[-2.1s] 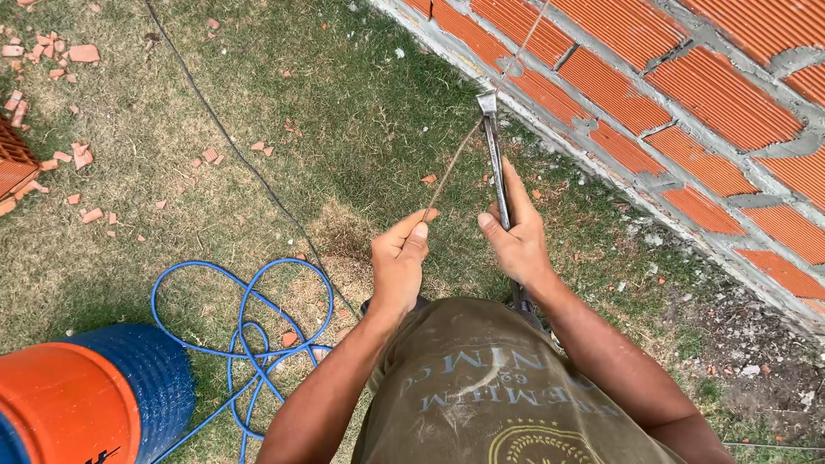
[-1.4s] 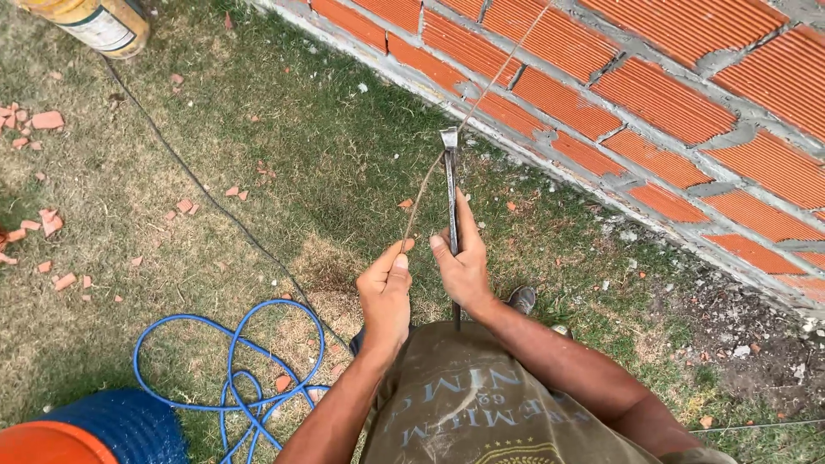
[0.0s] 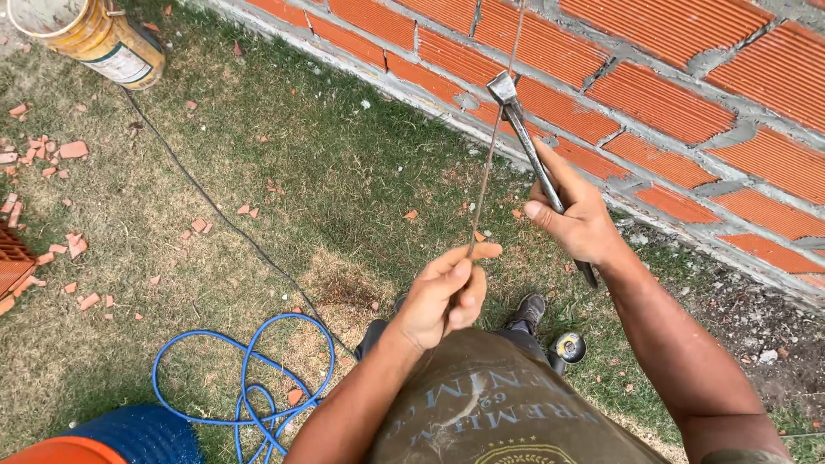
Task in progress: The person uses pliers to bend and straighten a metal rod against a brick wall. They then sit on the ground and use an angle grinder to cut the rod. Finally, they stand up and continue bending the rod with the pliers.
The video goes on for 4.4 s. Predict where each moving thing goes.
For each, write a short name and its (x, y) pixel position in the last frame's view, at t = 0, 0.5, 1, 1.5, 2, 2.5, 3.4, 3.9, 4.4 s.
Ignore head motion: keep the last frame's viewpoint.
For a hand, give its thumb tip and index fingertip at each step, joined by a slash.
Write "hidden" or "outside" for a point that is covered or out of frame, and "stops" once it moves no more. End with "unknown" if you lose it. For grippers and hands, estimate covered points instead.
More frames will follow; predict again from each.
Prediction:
long steel pliers: (539, 171) (568, 156) (563, 142) (564, 141) (561, 140) (553, 142) (656, 144) (481, 246) (523, 213)
thin rusty metal rod: (495, 135) (498, 116) (504, 119) (503, 120) (503, 125) (506, 129) (516, 193) (437, 200) (466, 195)
left hand: (468, 263)/(497, 249) (456, 263)/(470, 246) (462, 274)/(478, 260) (463, 282)/(480, 271) (465, 284)/(481, 272) (471, 284)/(487, 272) (432, 313)/(450, 307) (428, 247)/(441, 243) (414, 304)/(424, 289)
right hand: (529, 206)/(535, 141) (563, 189)/(553, 119) (552, 180)/(559, 109) (556, 182)/(558, 107) (547, 174)/(562, 102) (530, 173)/(561, 110) (618, 155)/(637, 104) (481, 284)/(480, 227) (514, 248)/(512, 184)

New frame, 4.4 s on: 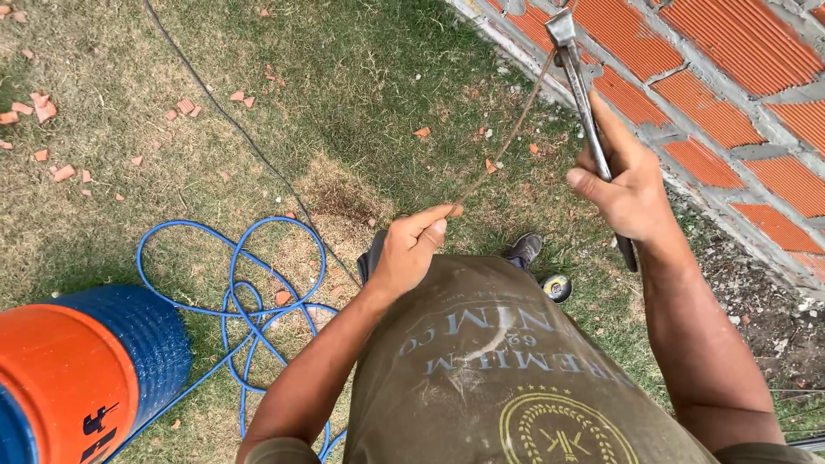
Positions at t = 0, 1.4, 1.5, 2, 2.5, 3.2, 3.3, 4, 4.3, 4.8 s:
long steel pliers: (592, 135) (539, 132) (544, 129) (532, 132) (540, 130) (542, 114) (552, 119) (563, 101) (575, 108) (616, 93)
thin rusty metal rod: (530, 103) (504, 69) (510, 68) (499, 61) (498, 65) (515, 43) (515, 47) (538, 17) (558, 20) outside
left hand: (444, 223)/(457, 208) (457, 170)/(475, 150) (459, 166)/(478, 148) (448, 166)/(467, 143) (442, 177)/(457, 157) (461, 158)/(480, 135) (460, 161)/(476, 138) (463, 171)/(480, 148) (475, 162)/(495, 139) (477, 185)/(498, 168)
right hand: (569, 176)/(589, 98) (528, 175)/(548, 106) (528, 175)/(550, 104) (520, 171)/(538, 101) (530, 171)/(544, 97) (524, 154)/(554, 84) (531, 157)/(559, 72) (543, 143)/(576, 71) (554, 142)/(590, 73) (589, 133)/(633, 54)

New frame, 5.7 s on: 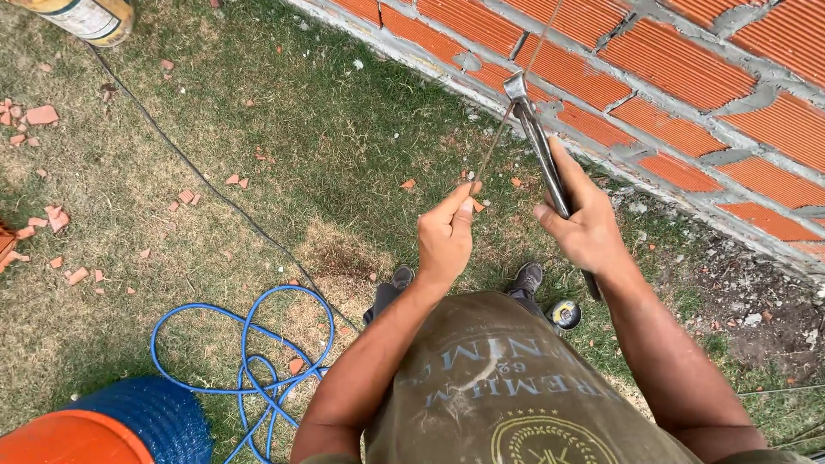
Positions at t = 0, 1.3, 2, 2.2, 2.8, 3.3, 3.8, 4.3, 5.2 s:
long steel pliers: (550, 177) (601, 136) (604, 112) (603, 113) (590, 110) (588, 107) (574, 170) (528, 187) (618, 165)
thin rusty metal rod: (508, 113) (555, 75) (565, 42) (575, 28) (545, 27) (552, 36) (504, 112) (506, 98) (558, 91)
left hand: (465, 204)/(479, 184) (488, 214)/(507, 205) (477, 209)/(497, 207) (478, 199)/(497, 197) (457, 188)/(474, 193) (479, 191)/(495, 204) (467, 184)/(479, 192) (474, 177)/(491, 185) (441, 234)/(448, 232)
right hand: (540, 212)/(553, 143) (588, 181)/(611, 98) (592, 158)/(629, 68) (588, 151)/(630, 63) (586, 151)/(614, 59) (581, 142)/(622, 53) (565, 212)/(566, 133) (523, 221)/(535, 158) (605, 205)/(637, 120)

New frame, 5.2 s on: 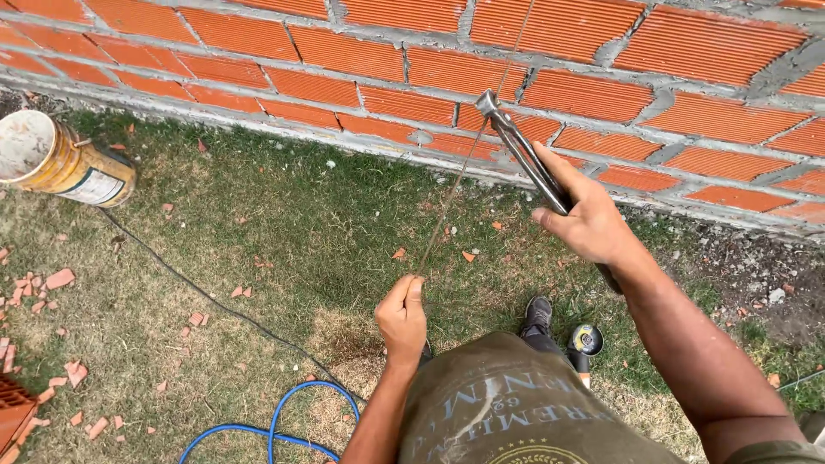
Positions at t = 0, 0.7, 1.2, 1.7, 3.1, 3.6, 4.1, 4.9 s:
long steel pliers: (545, 184) (549, 170) hidden hidden hidden (507, 263) stops
thin rusty metal rod: (476, 142) (478, 144) (408, 280) hidden hidden (278, 360) (256, 237) (335, 226)
thin rusty metal rod: hidden hidden hidden hidden (457, 310) (487, 292) (449, 292) (290, 295)
left hand: (417, 283)/(424, 279) (387, 300)/(389, 295) (317, 370)/(318, 376) (305, 355)/(295, 371) unknown
right hand: (534, 217)/(530, 147) (540, 202)/(552, 131) unknown

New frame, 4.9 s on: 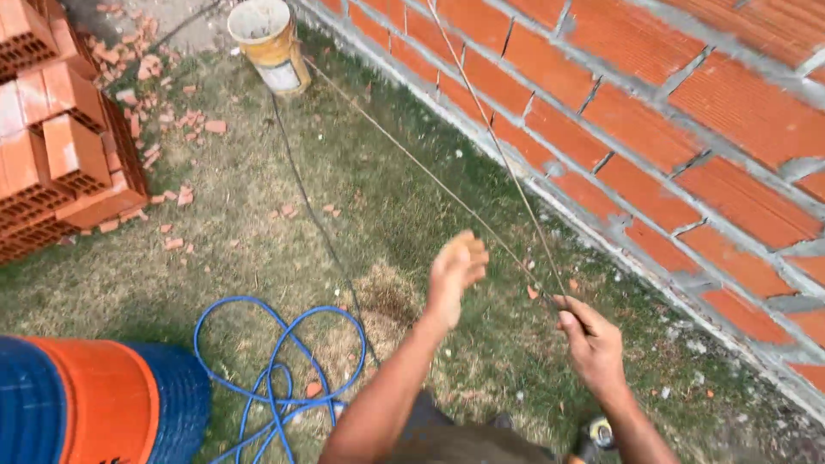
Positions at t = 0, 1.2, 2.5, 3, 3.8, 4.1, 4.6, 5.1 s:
thin rusty metal rod: (496, 144) (456, 282) (479, 291) (478, 289) (479, 297) (461, 280) (465, 297) (458, 305)
thin rusty metal rod: (432, 177) (458, 292) (479, 296) (478, 295) (479, 301) (460, 281) (463, 297) (457, 306)
left hand: (472, 256)/(483, 248) (427, 234)/(447, 231) (454, 232)/(469, 236) (449, 229)/(467, 231) (446, 229)/(461, 235) (419, 217)/(429, 225) (397, 204)/(391, 213) (397, 228)/(390, 236)
right hand: (561, 316)/(558, 298) outside/(536, 458) outside outside outside/(558, 459) (570, 446)/(563, 437) (537, 366)/(537, 368) (533, 380)/(530, 383)

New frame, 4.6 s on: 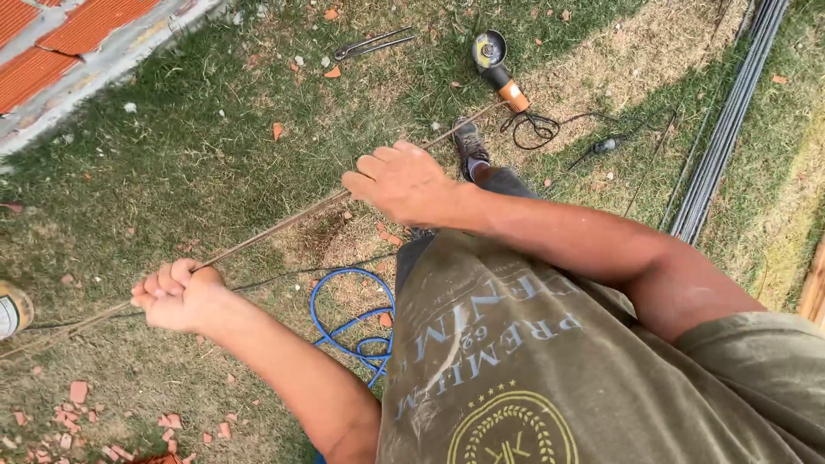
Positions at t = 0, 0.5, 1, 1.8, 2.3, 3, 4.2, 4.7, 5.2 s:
thin rusty metal rod: (271, 232) (285, 236) (351, 191) (390, 78) (352, 76) (361, 83) (391, 105) (396, 110) (400, 113)
thin rusty metal rod: (271, 235) (285, 238) (351, 194) (390, 80) (352, 77) (361, 84) (392, 106) (396, 111) (400, 115)
orange and black angle grinder: (498, 72) (498, 72) (498, 72) (498, 72) (498, 72) (493, 67) (546, 80) (545, 90) (536, 86)
left hand: (138, 281)/(148, 294) (182, 277)/(190, 290) (271, 173)/(244, 154) (469, 10)/(470, 29) (416, 20)/(418, 33) (414, 40)/(413, 50) (452, 26)/(449, 39) (460, 47)/(458, 53) (448, 43)/(445, 54)
right hand: (357, 187)/(362, 183) (377, 187)/(382, 189) (406, 161)/(416, 166) (436, 92)/(430, 90) (502, 86)/(508, 80) (483, 84)/(493, 69) (551, 76)/(538, 79) (546, 93)/(546, 91) (543, 79)/(533, 88)

